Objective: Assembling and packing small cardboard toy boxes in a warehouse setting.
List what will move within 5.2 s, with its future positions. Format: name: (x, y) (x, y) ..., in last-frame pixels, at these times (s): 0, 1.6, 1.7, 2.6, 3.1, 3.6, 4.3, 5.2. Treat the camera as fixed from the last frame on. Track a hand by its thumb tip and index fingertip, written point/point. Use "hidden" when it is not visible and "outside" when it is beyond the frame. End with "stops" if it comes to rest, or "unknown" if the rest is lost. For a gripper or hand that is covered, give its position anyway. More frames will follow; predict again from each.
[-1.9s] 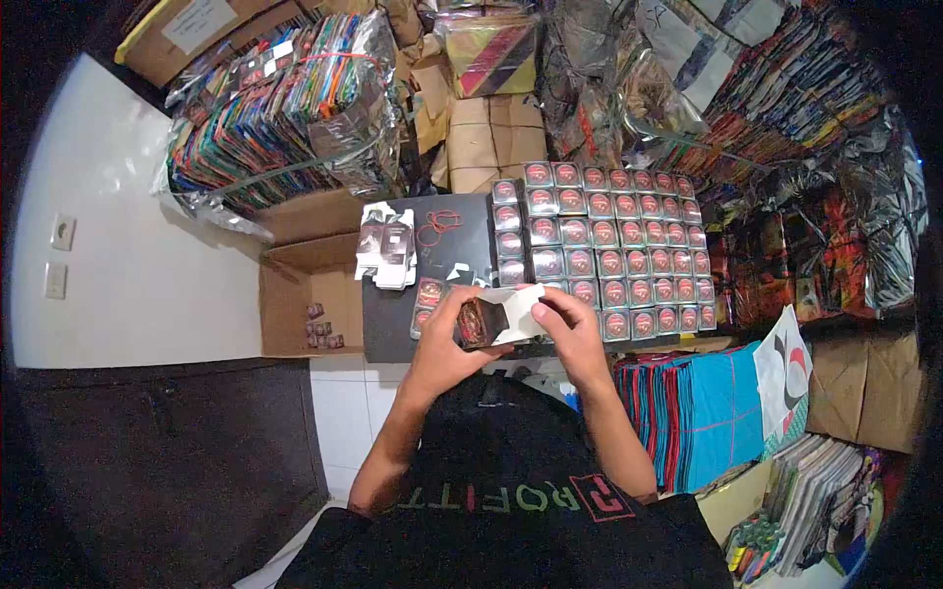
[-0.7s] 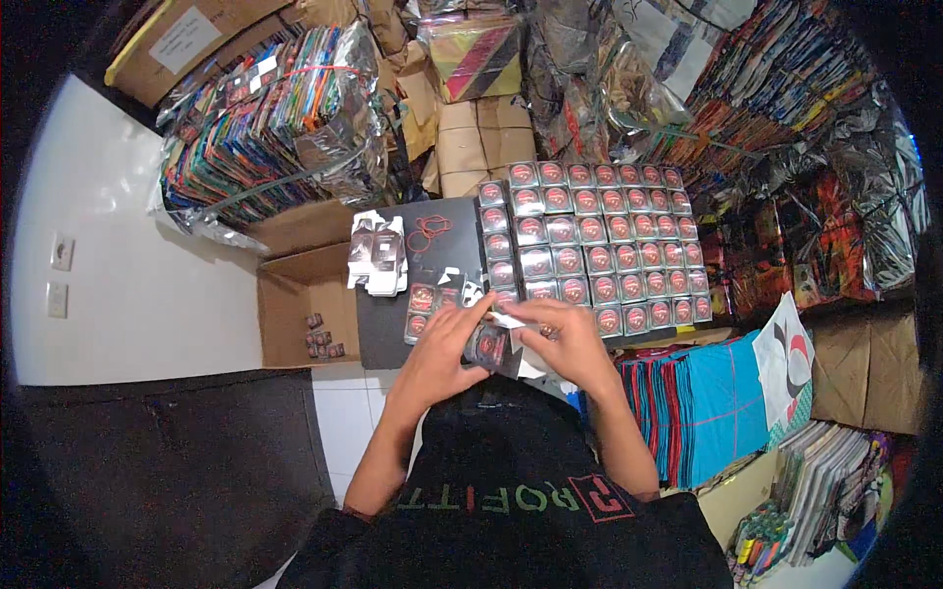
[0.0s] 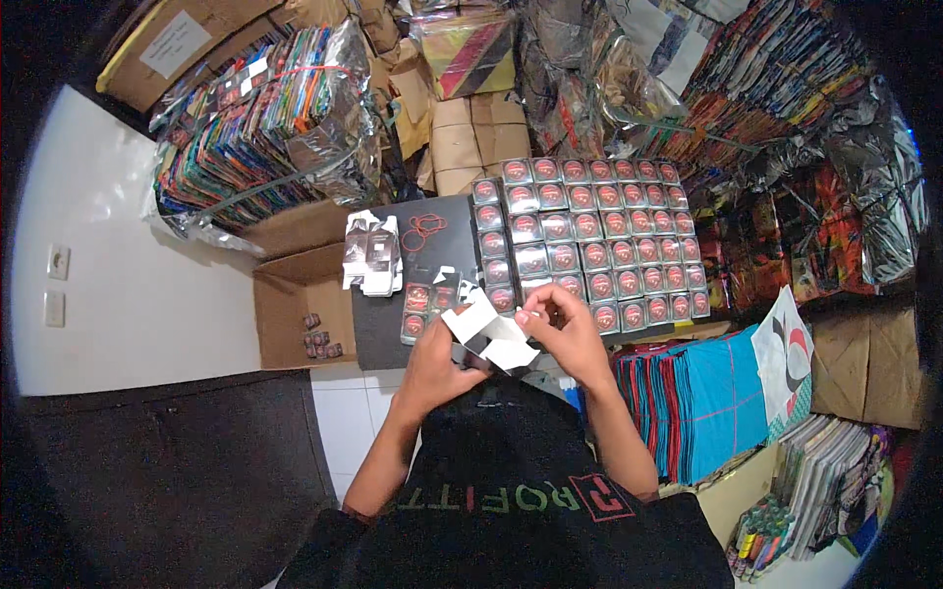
small printed cardboard toy box: (488, 339) (501, 351) (501, 351) (500, 356) (493, 337) (497, 345) (464, 319) (469, 324)
left hand: (487, 363)/(469, 307) (490, 377)/(486, 329) (491, 375)/(486, 327) (505, 381)/(494, 289) (503, 367)/(471, 280) (498, 370)/(489, 292) (464, 316)/(435, 283) (452, 310)/(451, 292)
right hand: (522, 318)/(524, 307) (529, 315)/(530, 305) (529, 314)/(531, 306) (521, 336)/(512, 323) (538, 305)/(537, 290) (515, 325)/(517, 305) (521, 337)/(515, 306) (506, 347)/(505, 319)

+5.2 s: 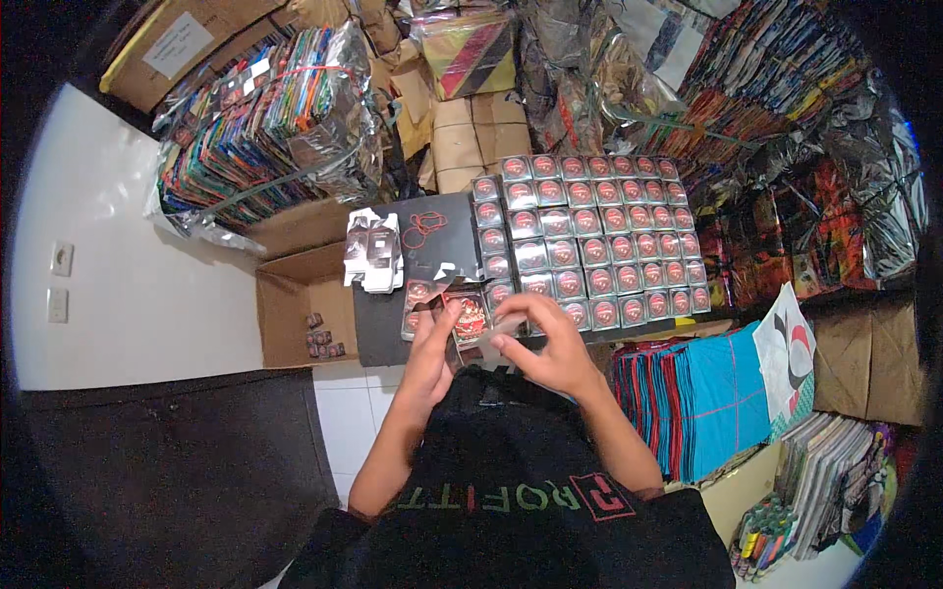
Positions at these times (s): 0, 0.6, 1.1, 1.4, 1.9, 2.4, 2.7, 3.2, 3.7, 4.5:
small printed cardboard toy box: (467, 318) (466, 314) (487, 319) (481, 328) (468, 331) (472, 333) (469, 323) (469, 322) (456, 302) (462, 309)
left hand: (450, 304)/(450, 288) (441, 299)/(468, 298) (459, 314)/(480, 324) (446, 314)/(453, 315) (462, 339)/(466, 316) (462, 336)/(486, 318) (459, 327)/(486, 310) (461, 326)/(485, 313) (456, 316)/(459, 285) (435, 310)/(456, 285)
right hand: (504, 340)/(503, 312) (503, 331)/(493, 305) (528, 317)/(515, 295) (517, 328)/(501, 312) (514, 337)/(509, 307) (525, 318)/(529, 307) (511, 321)/(521, 296) (509, 313)/(506, 297) (519, 289)/(519, 267) (510, 304)/(508, 296)

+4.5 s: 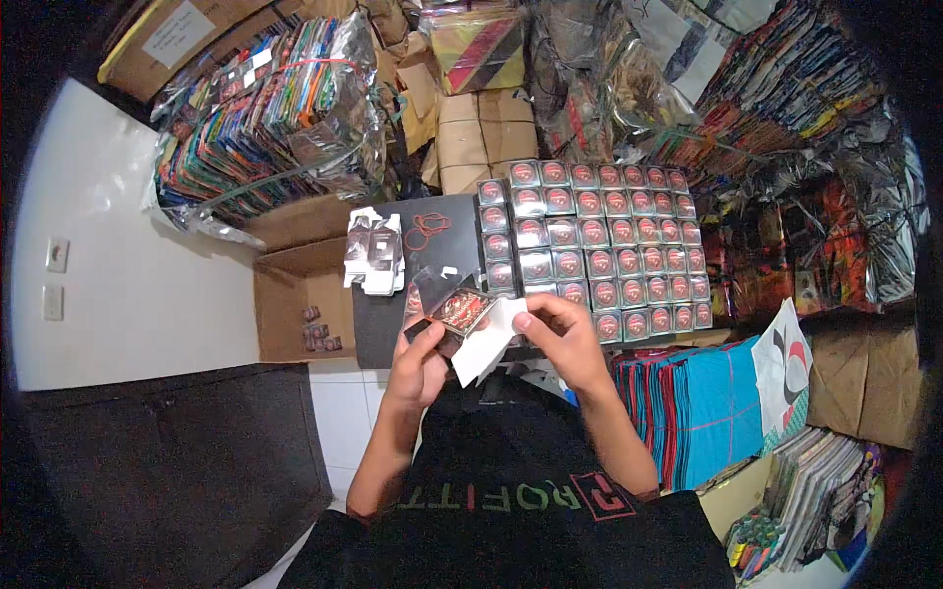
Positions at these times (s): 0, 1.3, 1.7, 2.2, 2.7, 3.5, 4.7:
small printed cardboard toy box: (466, 322) (493, 312) (503, 321) (492, 321) (491, 316) (487, 307) (497, 294)
left hand: (439, 324)/(461, 297) (478, 352)/(473, 332) (491, 378)/(483, 326) (486, 336)/(485, 323) (484, 334)/(477, 309) (486, 316)/(480, 311) (483, 305)/(477, 281)
right hand: (515, 320)/(513, 311) (530, 315)/(534, 272) (510, 333)/(531, 279) (500, 337)/(521, 290) (502, 326)/(526, 280) (505, 310)/(528, 273) (513, 302)/(524, 266)

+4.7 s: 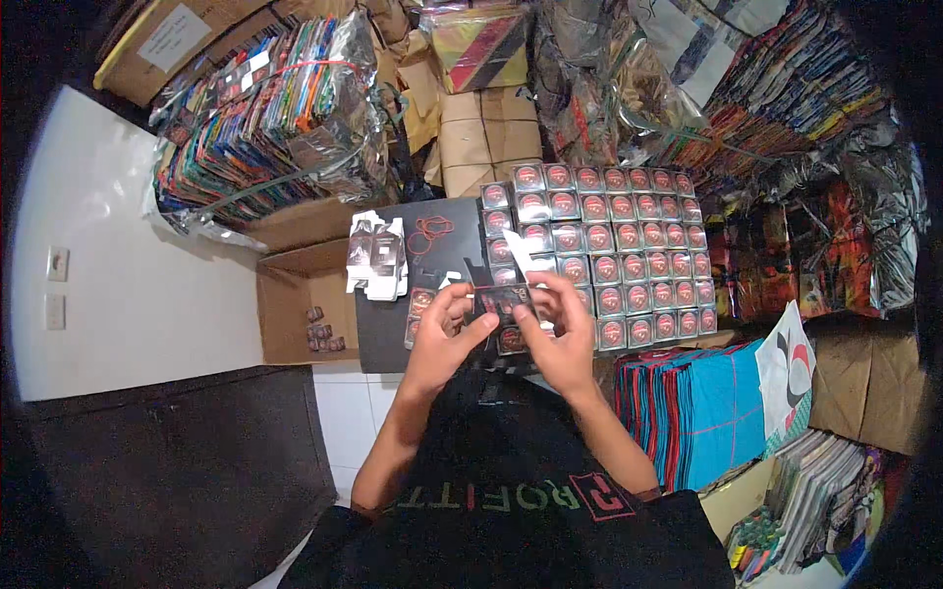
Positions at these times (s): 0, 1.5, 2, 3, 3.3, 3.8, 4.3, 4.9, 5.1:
small printed cardboard toy box: (501, 303) (518, 316) (506, 307) (493, 334) (515, 316) (497, 334) (470, 326) stops
left hand: (487, 315)/(481, 290) (496, 339)/(500, 301) (484, 375)/(452, 275) (497, 372)/(445, 265) (450, 329)/(438, 299) (450, 329)/(488, 318) (462, 337)/(478, 303) (490, 354)/(489, 322) (484, 346)/(477, 306)
right hand: (517, 312)/(528, 276) (528, 316)/(539, 277) (544, 307)/(547, 279) (509, 375)/(514, 300) (518, 352)/(562, 262) (509, 369)/(517, 323) (515, 364)/(509, 319) (515, 327)/(529, 307) (510, 334)/(516, 311)

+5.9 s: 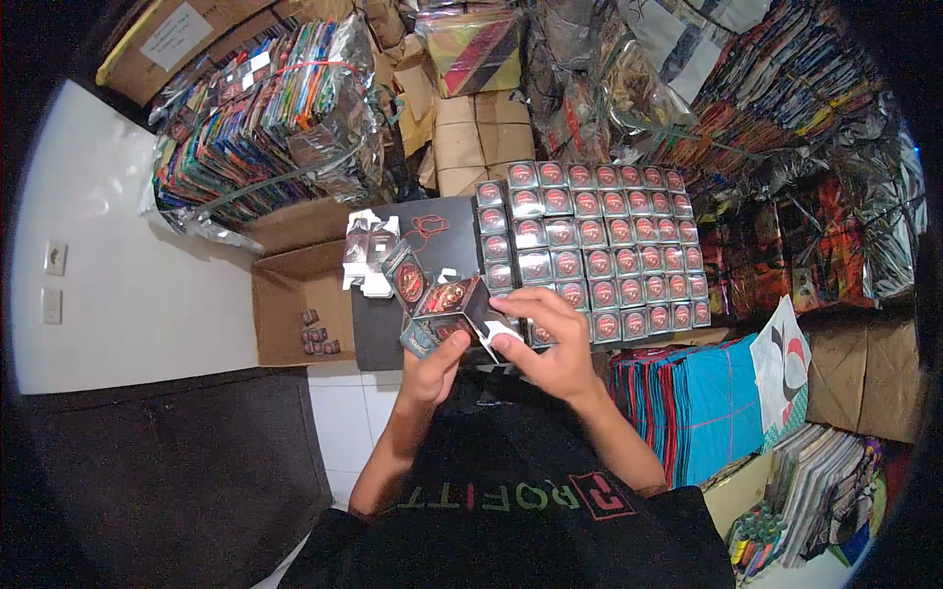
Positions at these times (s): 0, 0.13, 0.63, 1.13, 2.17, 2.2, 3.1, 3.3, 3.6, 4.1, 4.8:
left hand: (462, 335)/(454, 291) (466, 338)/(456, 293) (467, 339)/(456, 296) (455, 328)/(449, 289) (464, 333)/(459, 302) (465, 334)/(459, 303) (466, 341)/(465, 289) (468, 343)/(470, 294) (472, 346)/(474, 294) (447, 326)/(453, 285) (419, 318)/(458, 288)
right hand: (499, 340)/(496, 308) (493, 339)/(497, 304) (494, 334)/(496, 306) (477, 381)/(492, 314) (506, 320)/(503, 309) (505, 322)/(502, 310) (495, 333)/(506, 295) (497, 334)/(509, 295) (497, 337)/(512, 297) (488, 355)/(504, 306) (497, 361)/(492, 327)

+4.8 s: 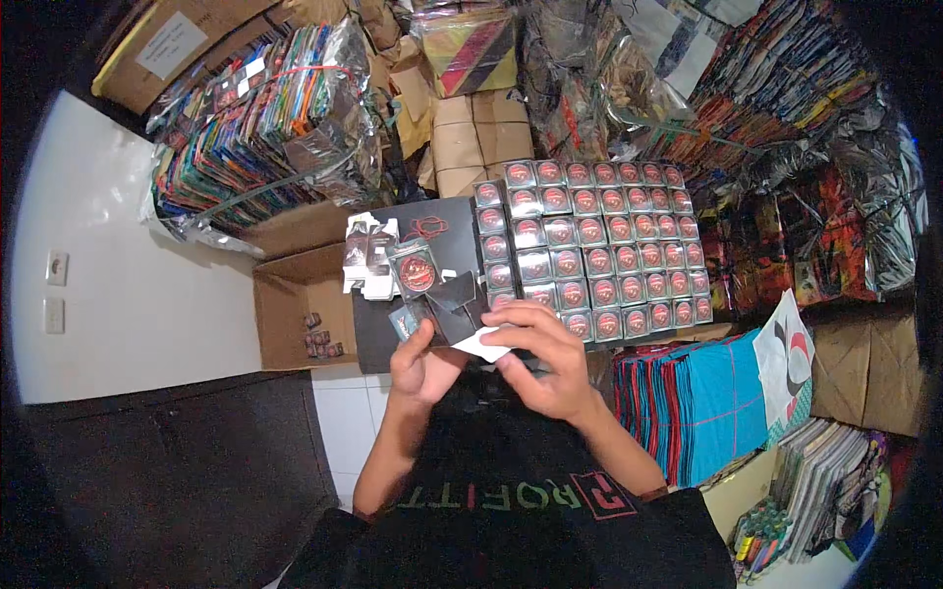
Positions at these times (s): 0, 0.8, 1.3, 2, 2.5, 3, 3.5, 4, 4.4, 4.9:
small printed cardboard toy box: (448, 312) (459, 322) (465, 325) (467, 333) (484, 321) (505, 341) (515, 322) (516, 324) (507, 318) (499, 324)
left hand: (418, 320)/(457, 289) (446, 341)/(460, 292) (447, 347)/(467, 296) (446, 357)/(471, 304) (475, 353)/(482, 318) (484, 357)/(476, 291) (478, 326)/(480, 281) (478, 322)/(485, 293) (483, 341)/(474, 283) (498, 349)/(495, 310)
right hand: (496, 362)/(490, 328) (498, 354)/(497, 331) (498, 355)/(514, 321) (495, 356)/(498, 304) (498, 342)/(514, 280) (523, 348)/(504, 297) (525, 334)/(529, 281) (529, 335)/(528, 289) (528, 335)/(530, 285) (517, 338)/(528, 294)

